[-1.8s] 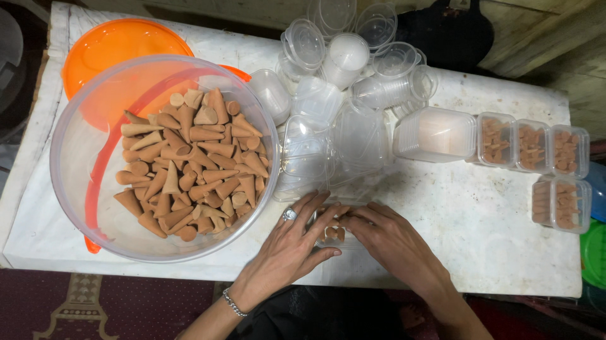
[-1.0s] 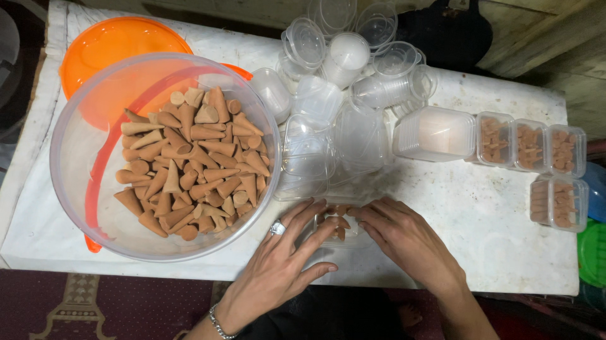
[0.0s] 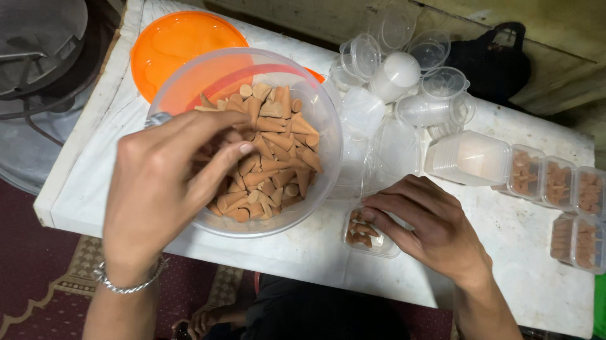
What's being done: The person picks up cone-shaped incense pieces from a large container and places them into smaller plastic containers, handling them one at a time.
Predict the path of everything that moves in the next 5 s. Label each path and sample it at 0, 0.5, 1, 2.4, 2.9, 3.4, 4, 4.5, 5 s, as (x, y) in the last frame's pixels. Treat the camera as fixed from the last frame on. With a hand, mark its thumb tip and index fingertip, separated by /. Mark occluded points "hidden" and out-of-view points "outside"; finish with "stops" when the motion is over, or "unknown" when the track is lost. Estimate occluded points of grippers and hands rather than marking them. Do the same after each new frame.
brown incense cone: hidden hidden hidden (408, 191) (428, 227) (435, 233) (426, 235) (394, 231) (387, 231)
brown incense cone: hidden hidden hidden hidden hidden hidden (423, 264) (386, 242) (382, 248)
left hand: (253, 150)/(246, 121) (250, 151)/(245, 146) (225, 168)/(241, 151) (253, 159)/(239, 158) (256, 162)/(242, 162) (277, 175)/(281, 127) (424, 270)/(421, 273) (382, 243)/(383, 240) (379, 252)/(381, 238)
right hand: (364, 212)/(369, 204) (281, 151)/(279, 142) (286, 145)/(294, 152) (422, 185)/(433, 176) (438, 226)/(444, 217) (440, 230)/(446, 226) (432, 235)/(436, 233) (394, 236)/(394, 233) (390, 238)/(390, 233)

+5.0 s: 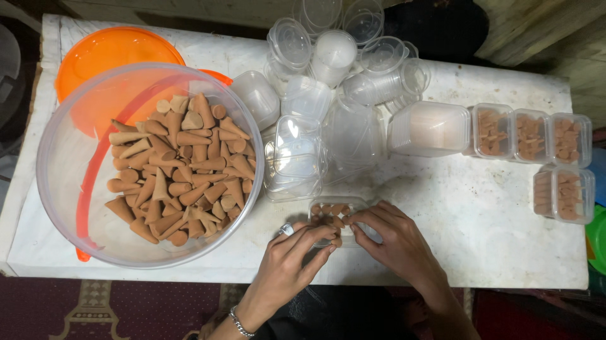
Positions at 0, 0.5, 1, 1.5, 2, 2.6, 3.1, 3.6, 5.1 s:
left hand: (334, 247)/(332, 232) (335, 248)/(333, 232) (336, 247)/(335, 232) (340, 246)/(342, 239) (335, 240)/(334, 230) (335, 249)/(321, 203) (334, 245)/(321, 203) (325, 261)/(324, 234) (125, 171)/(143, 128)
right hand: (352, 227)/(350, 222) (354, 227)/(351, 223) (360, 226)/(351, 219) (346, 247)/(344, 233) (356, 238)/(346, 220) (358, 240)/(352, 234) (353, 241)/(346, 239) (360, 231)/(355, 229) (176, 180)/(154, 169)

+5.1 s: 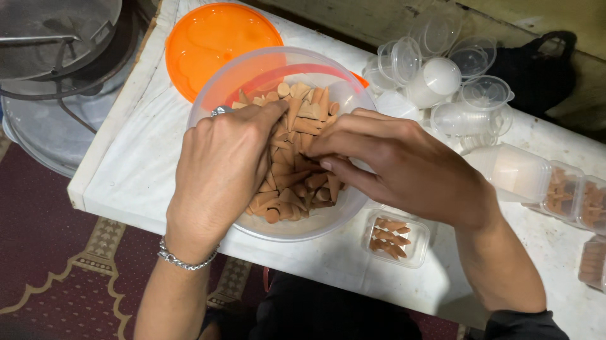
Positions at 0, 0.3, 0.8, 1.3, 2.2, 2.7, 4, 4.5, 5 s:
brown incense cone: hidden hidden hidden (319, 94) (327, 101) (329, 98) (333, 101) (332, 101) (337, 99)
left hand: (254, 141)/(279, 107) (254, 138)/(276, 102) (251, 136)/(273, 104) (270, 138)/(259, 154) (268, 130)/(270, 117) (258, 102)/(261, 91) (238, 140)/(238, 138) (241, 131)/(253, 146) (267, 149)/(279, 145)
right hand: (325, 164)/(308, 149) (292, 169)/(307, 171) (310, 169)/(321, 163) (321, 100)/(313, 87) (324, 106)/(322, 91) (327, 105)/(328, 89) (328, 108)/(329, 92) (328, 108)/(329, 91) (335, 107)/(336, 88)

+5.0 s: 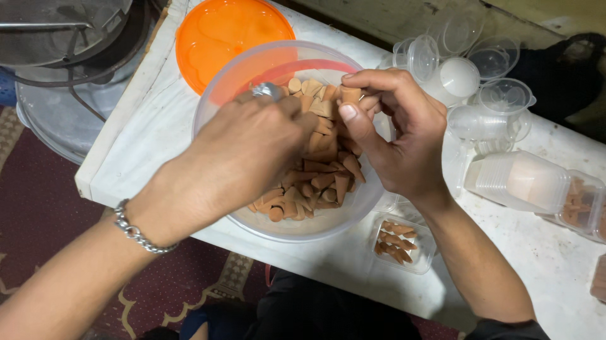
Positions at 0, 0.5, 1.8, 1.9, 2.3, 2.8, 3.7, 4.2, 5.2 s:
brown incense cone: (350, 95) (369, 88) (373, 96) (373, 95) (374, 96) (373, 96) (373, 95) (376, 91) (377, 92)
left hand: (275, 144)/(288, 142) (337, 189)/(353, 163) (327, 184)/(342, 169) (325, 178)/(317, 173) (336, 178)/(335, 167) (278, 134)/(301, 133) (334, 147)/(350, 147) (356, 161)/(341, 165) (302, 145)/(316, 159)
right hand: (348, 104)/(350, 84) (368, 97)/(377, 78) (369, 104)/(380, 85) (369, 103)/(383, 85) (370, 105)/(384, 86) (369, 104)/(381, 87) (370, 104)/(381, 88) (372, 100)/(384, 86) (372, 100)/(386, 87)

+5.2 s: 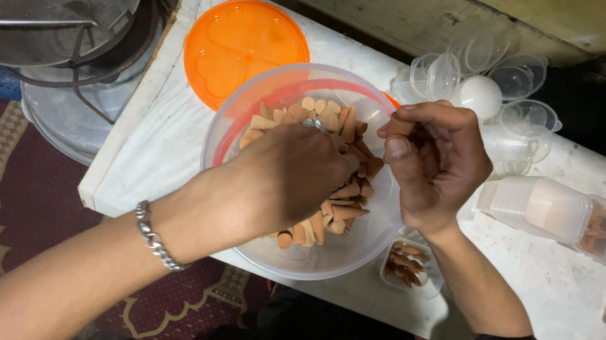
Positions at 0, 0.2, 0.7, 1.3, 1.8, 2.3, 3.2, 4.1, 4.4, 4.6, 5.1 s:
brown incense cone: (401, 126) (401, 126) (401, 126) (403, 127) (404, 127) (422, 153) (459, 273) (426, 277) (425, 277) (420, 275) (412, 271)
brown incense cone: hidden hidden hidden hidden (316, 135) (363, 190) (423, 261) (415, 256) (413, 256) stops
left hand: (314, 169)/(328, 183) (329, 179)/(327, 193) (312, 186)/(307, 192) (323, 152)/(342, 145) (309, 142)/(309, 136) (331, 211)/(332, 202) (431, 278)/(435, 252) (401, 253)/(437, 250) (397, 257)/(422, 245) (393, 260)/(409, 250) (398, 261)/(404, 248)
right hand: (396, 135)/(410, 120) (397, 134)/(408, 121) (395, 136)/(407, 120) (395, 137)/(407, 120) (395, 135)/(403, 116) (408, 159)/(418, 127) (435, 272)/(442, 267) (407, 275)/(413, 279) (408, 274)/(411, 276) (405, 274)/(409, 275) (402, 275)/(407, 271)

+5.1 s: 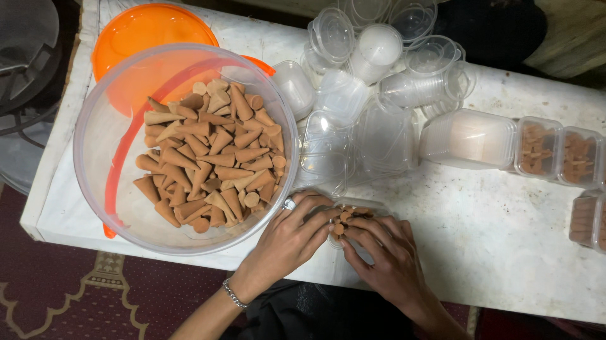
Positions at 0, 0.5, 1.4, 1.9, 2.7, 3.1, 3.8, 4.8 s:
left hand: (332, 224)/(336, 210) (332, 225)/(336, 213) (322, 239)/(328, 225) (226, 305)/(227, 292) (137, 102)/(137, 60) (122, 109)/(125, 49) (126, 113)/(139, 61) (120, 118)/(126, 54)
right hand: (344, 238)/(346, 232) (343, 240)/(343, 235) (366, 229)/(359, 215) (341, 215)/(338, 207) (226, 133)/(198, 108) (202, 109)/(191, 93) (197, 95)/(196, 104) (232, 91)/(222, 94)

